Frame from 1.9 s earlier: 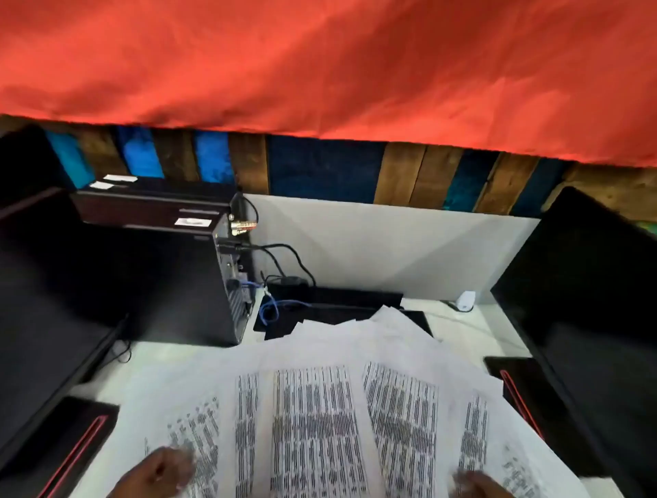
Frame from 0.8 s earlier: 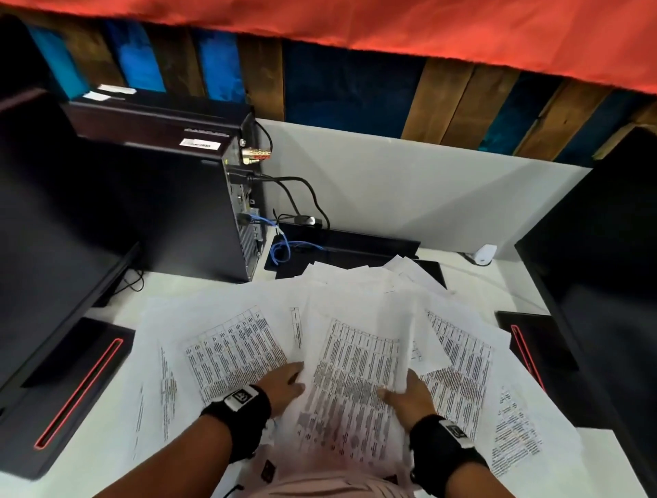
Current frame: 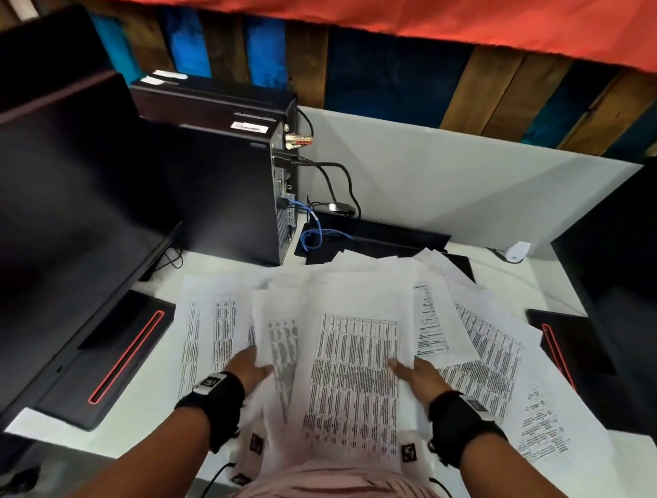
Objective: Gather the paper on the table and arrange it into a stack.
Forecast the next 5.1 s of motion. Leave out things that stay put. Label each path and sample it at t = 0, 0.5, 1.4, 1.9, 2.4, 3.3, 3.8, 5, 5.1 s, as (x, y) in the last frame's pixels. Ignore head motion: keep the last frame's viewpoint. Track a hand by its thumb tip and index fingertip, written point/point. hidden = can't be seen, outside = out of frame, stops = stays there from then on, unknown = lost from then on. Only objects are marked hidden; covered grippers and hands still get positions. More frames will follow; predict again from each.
stack of printed white paper sheets: (344, 375) (341, 375) (347, 367) (347, 360) (335, 365) (344, 356) (367, 351) (380, 366) (384, 367)
left hand: (272, 360)/(255, 350) (263, 346)/(252, 335) (273, 355)/(272, 344) (313, 370)/(295, 348) (306, 365)/(259, 354) (304, 367)/(285, 353) (295, 330)/(284, 322) (166, 279)/(153, 300) (154, 253)/(138, 273)
right hand: (382, 353)/(389, 354) (386, 369)/(389, 369) (398, 374)/(402, 356) (403, 343)/(415, 334) (460, 327)/(472, 324) (408, 344)/(428, 337) (402, 367)/(413, 357) (417, 374)/(427, 368) (416, 374)/(427, 366)

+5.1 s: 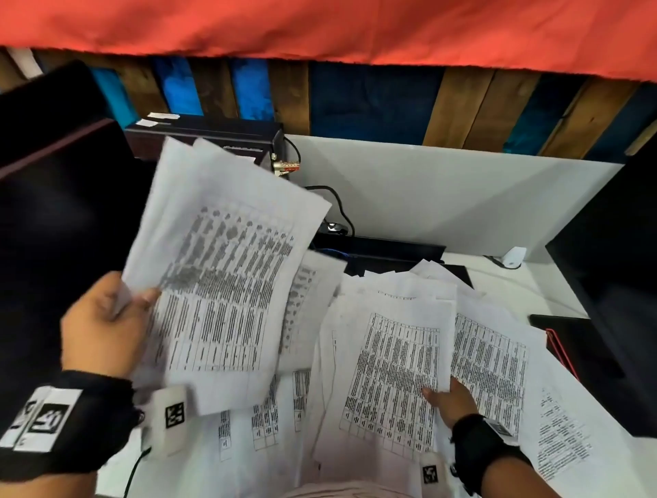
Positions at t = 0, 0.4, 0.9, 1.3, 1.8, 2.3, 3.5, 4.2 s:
stack of printed white paper sheets: (385, 385) (375, 371) (371, 379) (364, 373) (375, 386) (385, 386) (368, 395) (381, 397)
left hand: (151, 285)/(136, 305) (254, 296)/(252, 285) (310, 384)/(301, 377) (281, 361)/(283, 361) (324, 365)/(312, 358) (300, 364)/(281, 346) (210, 339)/(201, 338) (255, 251)/(236, 227)
right hand: (422, 390)/(433, 381) (434, 391)/(442, 380) (467, 371)/(443, 372) (453, 385)/(447, 389) (454, 353)/(467, 367) (432, 401)/(439, 392) (427, 403)/(439, 394) (430, 404)/(438, 387)

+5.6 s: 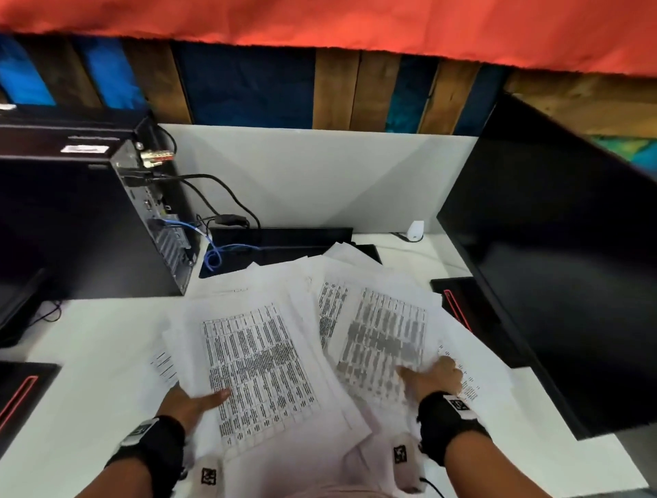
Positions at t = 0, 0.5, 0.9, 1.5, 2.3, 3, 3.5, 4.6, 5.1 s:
stack of printed white paper sheets: (277, 375) (276, 367) (276, 363) (279, 373) (281, 373) (285, 380) (303, 364) (287, 358) (287, 360)
left hand: (238, 391)/(196, 388) (230, 391)/(200, 395) (227, 378)/(207, 384) (235, 391)/(211, 388) (230, 395)/(217, 380) (215, 360)/(207, 375) (198, 365)/(197, 375) (216, 369)/(217, 375) (230, 389)/(222, 382)
right hand: (396, 366)/(444, 364) (370, 352)/(380, 351) (383, 280)/(387, 280) (403, 356)/(433, 348) (407, 327)/(411, 327) (429, 263)/(430, 252) (390, 347)/(392, 343) (352, 311)/(357, 326) (355, 321)/(355, 334)

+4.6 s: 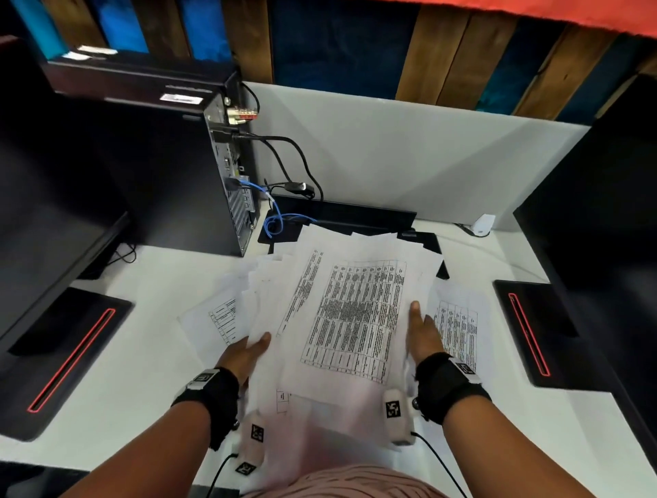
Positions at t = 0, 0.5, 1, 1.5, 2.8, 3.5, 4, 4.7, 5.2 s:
stack of printed white paper sheets: (339, 334) (339, 336) (337, 343) (326, 353) (328, 349) (329, 352) (333, 347) (354, 344) (324, 355)
left hand: (270, 332)/(268, 338) (282, 354)/(273, 346) (281, 330)/(279, 336) (284, 342)/(276, 341) (287, 335)/(265, 332) (284, 365)/(262, 331) (286, 367)/(265, 334) (278, 320)/(271, 320) (267, 340)/(259, 338)
right hand: (414, 300)/(412, 315) (415, 310)/(409, 323) (401, 334)/(405, 332) (404, 305)/(400, 313) (393, 345)/(392, 334) (443, 331)/(450, 333) (430, 330)/(434, 328) (453, 277)/(464, 284) (401, 348)/(395, 345)

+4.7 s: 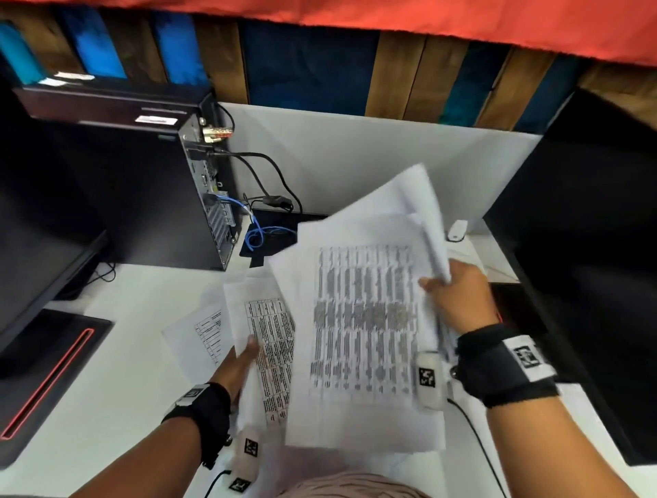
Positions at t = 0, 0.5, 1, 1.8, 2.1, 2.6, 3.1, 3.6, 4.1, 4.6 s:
stack of printed white paper sheets: (334, 349) (307, 364) (297, 360) (299, 355) (298, 356) (296, 340) (295, 345) (287, 346) (279, 352) (281, 349)
left hand: (259, 330)/(253, 332) (250, 351)/(242, 350) (261, 381)/(238, 343) (227, 381)/(192, 378) (233, 370)/(197, 355) (238, 364)/(207, 344) (226, 333)/(215, 341) (242, 335)/(223, 339) (236, 365)/(206, 344) (230, 372)/(212, 345)
right hand: (423, 278)/(432, 284) (381, 351)/(376, 349) (377, 349)/(381, 344) (394, 342)/(397, 338) (376, 365)/(392, 366) (485, 292)/(483, 281) (343, 369)/(360, 349) (341, 335)/(348, 316) (349, 327)/(372, 333) (391, 324)/(388, 311)

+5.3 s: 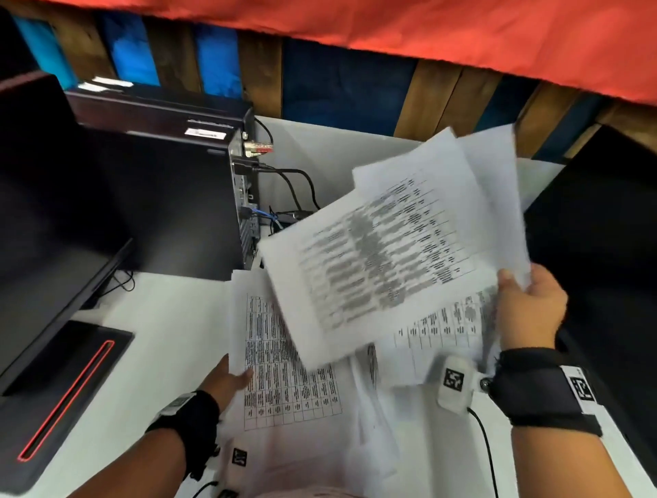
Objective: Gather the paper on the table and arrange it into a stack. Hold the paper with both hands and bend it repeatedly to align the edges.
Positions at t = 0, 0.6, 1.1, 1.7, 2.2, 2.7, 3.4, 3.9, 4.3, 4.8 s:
stack of printed white paper sheets: (313, 365) (310, 370) (309, 365) (328, 358) (338, 362) (349, 357) (369, 252) (346, 290) (345, 288) (344, 293)
left hand: (265, 358)/(237, 354) (257, 381)/(248, 365) (257, 358)/(231, 356) (275, 368)/(253, 330) (277, 361)/(270, 348) (311, 366)/(286, 341) (305, 305)/(304, 278) (298, 302)/(290, 260) (303, 306)/(290, 273) (299, 266)/(272, 223)
right hand: (503, 269)/(502, 260) (405, 307)/(402, 302) (367, 359)/(363, 367) (403, 350)/(402, 353) (413, 348)/(406, 359) (378, 363)/(400, 362) (401, 311)/(421, 299) (393, 306)/(404, 269) (380, 318)/(393, 294) (407, 280)/(469, 212)

